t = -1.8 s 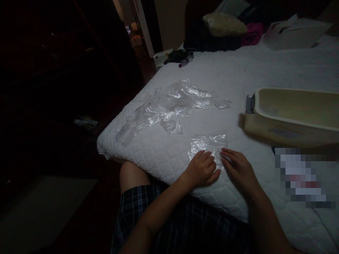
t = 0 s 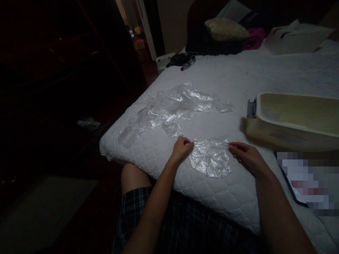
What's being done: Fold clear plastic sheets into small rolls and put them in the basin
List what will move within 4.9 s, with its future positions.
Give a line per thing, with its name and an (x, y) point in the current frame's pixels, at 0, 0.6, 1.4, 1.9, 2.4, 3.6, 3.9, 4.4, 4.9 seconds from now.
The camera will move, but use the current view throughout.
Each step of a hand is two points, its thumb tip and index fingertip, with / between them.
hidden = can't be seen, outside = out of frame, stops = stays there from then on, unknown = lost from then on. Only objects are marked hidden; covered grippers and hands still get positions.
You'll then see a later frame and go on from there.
left hand: (192, 143)/(190, 144) (192, 147)/(193, 145) (190, 148)/(195, 147) (192, 148)/(195, 147) (194, 149)/(195, 147) (197, 163)/(203, 156) (191, 156)/(192, 152) (194, 154)/(192, 151) (197, 154)/(192, 148)
right hand: (228, 147)/(228, 146) (226, 150)/(226, 147) (227, 153)/(226, 150) (227, 152)/(225, 151) (230, 152)/(225, 150) (222, 170)/(222, 152) (236, 153)/(233, 158) (224, 155)/(226, 151) (221, 157)/(223, 159)

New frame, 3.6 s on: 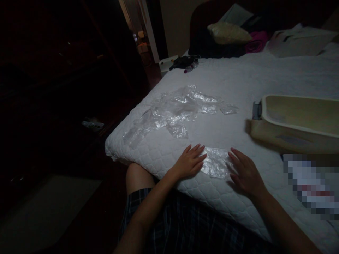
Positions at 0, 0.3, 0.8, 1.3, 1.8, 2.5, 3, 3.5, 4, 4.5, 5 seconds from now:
clear plastic sheet: (215, 162) (215, 162) (215, 160) (214, 160) (213, 161) (214, 167) (215, 167) (216, 169) (208, 169) (208, 168) (217, 164)
left hand: (202, 164)/(208, 156) (197, 156)/(198, 153) (199, 155)/(197, 152) (202, 155)/(197, 149) (200, 157)/(197, 152) (194, 160)/(198, 160) (193, 163)/(199, 165) (197, 167)/(199, 166) (196, 168)/(201, 164) (202, 181)/(205, 166) (201, 179)/(202, 163)
right hand: (228, 171)/(228, 153) (242, 154)/(239, 159) (229, 156)/(231, 152) (227, 158)/(229, 160) (225, 161)/(227, 162) (229, 164)/(228, 163) (233, 168)/(229, 166) (235, 172)/(231, 155) (204, 191)/(205, 167) (207, 184)/(208, 163) (228, 178)/(232, 159)

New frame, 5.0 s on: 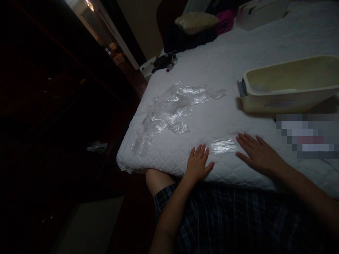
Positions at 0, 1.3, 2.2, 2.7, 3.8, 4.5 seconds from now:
clear plastic sheet: (222, 146) (214, 141) (214, 139) (214, 139) (215, 138) (213, 136)
left hand: (213, 164)/(209, 149) (213, 162)/(205, 148) (220, 160)/(211, 148) (207, 146)/(210, 142) (212, 145)/(213, 144) (210, 138)/(211, 142)
right hand: (236, 155)/(234, 138) (224, 149)/(227, 133) (225, 149)/(214, 140) (224, 148)/(215, 138) (221, 143)/(218, 142) (219, 137)/(220, 141)

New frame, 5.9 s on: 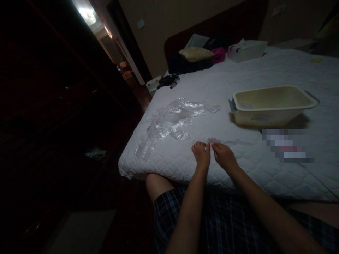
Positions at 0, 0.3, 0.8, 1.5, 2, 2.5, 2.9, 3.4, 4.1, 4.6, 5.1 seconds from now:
clear plastic sheet: (211, 143) (212, 145) (213, 144) (222, 134) (234, 116) (247, 104) (243, 109) (241, 112) (247, 106) stops
clear plastic sheet: (180, 133) (180, 133) (180, 133) (180, 133) (180, 133) (180, 133) (180, 133) (180, 133) (180, 133) (182, 128) (207, 136)
left hand: (208, 144)/(206, 145) (209, 148)/(213, 142) (208, 149)/(210, 142) (221, 139)/(218, 141) (223, 131)/(220, 131) (212, 138)/(213, 135) (212, 138)/(212, 135) (212, 138)/(212, 135) (192, 140)/(192, 134) (192, 131)/(193, 137) (202, 128)/(199, 137)
right hand: (216, 150)/(211, 146) (216, 151)/(210, 145) (218, 147)/(214, 144) (225, 131)/(224, 131) (237, 112)/(237, 115) (248, 98)/(248, 99) (244, 105)/(242, 106) (243, 114)/(239, 114) (208, 136)/(205, 132) (202, 136)/(203, 130) (210, 128)/(211, 134)

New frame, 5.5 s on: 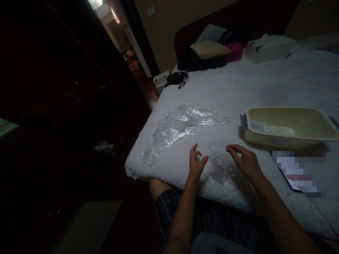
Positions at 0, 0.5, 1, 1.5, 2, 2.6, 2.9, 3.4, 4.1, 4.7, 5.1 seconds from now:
clear plastic sheet: (221, 163) (227, 177) (225, 175) (225, 175) (225, 162) (221, 160) (220, 159) (221, 161) (222, 165) (223, 165) (224, 162)
left hand: (206, 154)/(204, 155) (217, 164)/(213, 156) (211, 156)/(214, 161) (207, 154)/(208, 159) (207, 150)/(206, 153) (200, 146)/(199, 147) (208, 158)/(205, 148) (208, 162)/(206, 151) (208, 168)/(207, 157) (206, 176)/(206, 164) (205, 176)/(204, 163)
right hand: (227, 149)/(225, 150) (230, 157)/(225, 157) (233, 152)/(226, 147) (230, 151)/(230, 151) (222, 136)/(224, 138) (223, 139)/(223, 133) (216, 161)/(214, 149) (227, 164)/(224, 150) (214, 152)/(212, 141) (225, 147)/(225, 138) (219, 162)/(216, 155)

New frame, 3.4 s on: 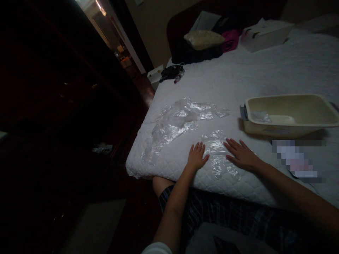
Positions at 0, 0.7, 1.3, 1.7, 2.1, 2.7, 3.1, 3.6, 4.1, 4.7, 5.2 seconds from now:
left hand: (209, 156)/(206, 145) (209, 162)/(208, 151) (208, 170)/(208, 158) (207, 170)/(206, 157) (206, 170)/(206, 159) (205, 169)/(205, 159) (205, 169)/(204, 158) (205, 170)/(204, 158) (204, 160)/(205, 155) (203, 162)/(206, 160) (203, 162)/(204, 161)
right hand: (228, 156)/(225, 143) (215, 145)/(213, 135) (225, 140)/(226, 131) (221, 155)/(217, 148) (218, 156)/(215, 151) (211, 169)/(204, 165) (209, 166)/(205, 164) (213, 161)/(209, 159) (213, 159)/(211, 156) (212, 163)/(208, 160) (209, 166)/(208, 163)

